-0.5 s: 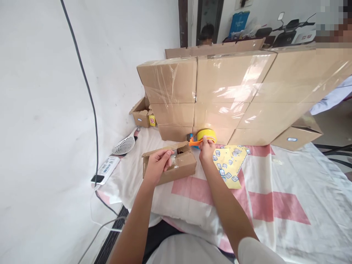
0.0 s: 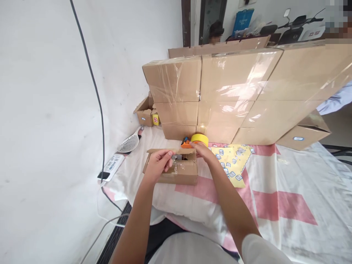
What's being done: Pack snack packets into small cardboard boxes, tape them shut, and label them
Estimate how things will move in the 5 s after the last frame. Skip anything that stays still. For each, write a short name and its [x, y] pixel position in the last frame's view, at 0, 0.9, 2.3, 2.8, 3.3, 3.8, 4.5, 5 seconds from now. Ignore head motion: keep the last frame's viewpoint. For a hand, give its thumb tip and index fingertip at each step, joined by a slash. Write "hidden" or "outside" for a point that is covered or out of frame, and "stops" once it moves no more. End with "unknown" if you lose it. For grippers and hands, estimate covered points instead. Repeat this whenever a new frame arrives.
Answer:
strip of clear tape: [175, 158] [166, 190] [175, 158] stops
left hand: [172, 151]/[174, 156] [159, 183]/[170, 191] [165, 170]/[171, 158] [169, 175]/[178, 166] [178, 180]/[184, 169] [187, 179]/[183, 180] [184, 180]/[184, 180] [183, 181]/[186, 173]
right hand: [189, 141]/[193, 143] [174, 189]/[178, 201] [180, 154]/[189, 161] [177, 156]/[185, 161] [176, 157]/[184, 154] [179, 150]/[185, 153] [206, 140]/[203, 143] [229, 168]/[224, 164]

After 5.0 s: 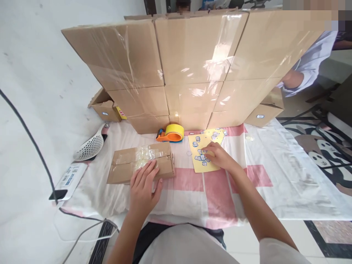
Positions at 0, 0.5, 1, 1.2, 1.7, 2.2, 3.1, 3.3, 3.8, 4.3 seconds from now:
left hand: [158, 179]/[159, 171] [169, 185]/[172, 187] [196, 161]/[193, 158] [196, 161]/[195, 159] [196, 161]/[197, 160] [208, 160]/[209, 156] [209, 160]/[210, 160] [209, 157]/[212, 158] [203, 158]/[202, 158] [180, 185]/[182, 181]
right hand: [206, 154]/[201, 151] [210, 156]/[205, 155] [211, 151]/[206, 151] [210, 152]/[205, 151] [210, 153]/[205, 151] [217, 152]/[211, 151] [217, 154]/[210, 152] [216, 154]/[210, 151] [210, 154]/[206, 152] [194, 160]/[191, 164]

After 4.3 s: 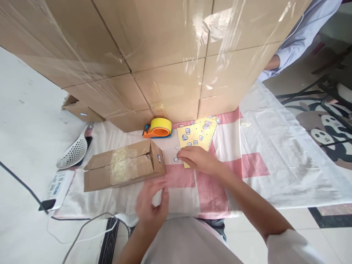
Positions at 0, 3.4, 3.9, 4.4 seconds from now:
small brown cardboard box with notched flaps: [80, 110] [80, 110] [63, 117] [35, 128]
left hand: [164, 187]/[165, 183] [68, 122]/[62, 118] unknown
right hand: [181, 157]/[179, 160] [222, 161]/[222, 157] [204, 173]/[203, 172] [195, 171]/[194, 168]

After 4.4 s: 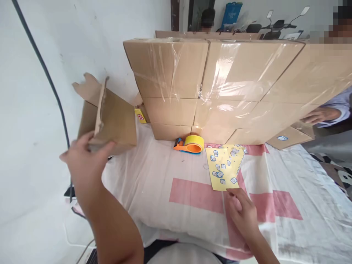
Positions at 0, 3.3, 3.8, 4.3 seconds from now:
small brown cardboard box with notched flaps: [108, 121] hidden [183, 195] [184, 194]
yellow snack packet: [140, 116] [195, 193] [192, 187] [190, 183]
left hand: [117, 139]/[100, 130] [178, 196]/[180, 196] [179, 187]/[189, 178] [172, 182]/[184, 172]

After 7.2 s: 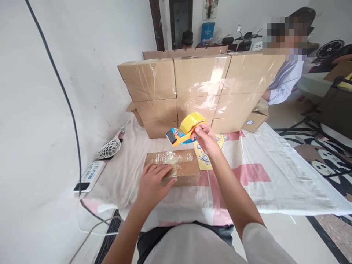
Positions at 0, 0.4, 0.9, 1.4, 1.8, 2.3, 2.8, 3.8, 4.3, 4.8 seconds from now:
orange and blue tape dispenser with yellow roll: [186, 129] [189, 139] [189, 136] [185, 142] [187, 140] [193, 134] [201, 137] [198, 136] [198, 135] [212, 150]
strip of clear tape: hidden hidden hidden hidden hidden hidden hidden [189, 158] [191, 158] [192, 173]
left hand: [173, 177]/[172, 165] [177, 154]/[179, 150] [183, 149]/[185, 152] [180, 151]/[183, 152] [185, 152]/[186, 154] [187, 147]/[189, 153] [193, 149]/[192, 156] [189, 159]/[186, 170] [190, 168]/[187, 179] [187, 174]/[186, 185]
right hand: [195, 128]/[193, 130] [189, 142]/[192, 145] [184, 144]/[184, 137] [189, 128]/[179, 133] [180, 130]/[178, 131] [185, 131]/[184, 132] [198, 126]/[195, 130] [201, 117]/[199, 121] [201, 114]/[199, 118] [227, 131]/[219, 134]

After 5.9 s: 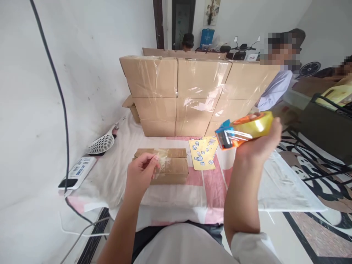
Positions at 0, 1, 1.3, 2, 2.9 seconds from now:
orange and blue tape dispenser with yellow roll: [244, 131] [184, 137] [176, 138] [169, 132] [169, 132]
strip of clear tape: [160, 160] [147, 164] [141, 167] [161, 166] [165, 157]
left hand: [157, 157]/[157, 165] [142, 156]/[144, 163] [136, 159]/[139, 165] [158, 163]/[159, 171] [161, 161]/[161, 154]

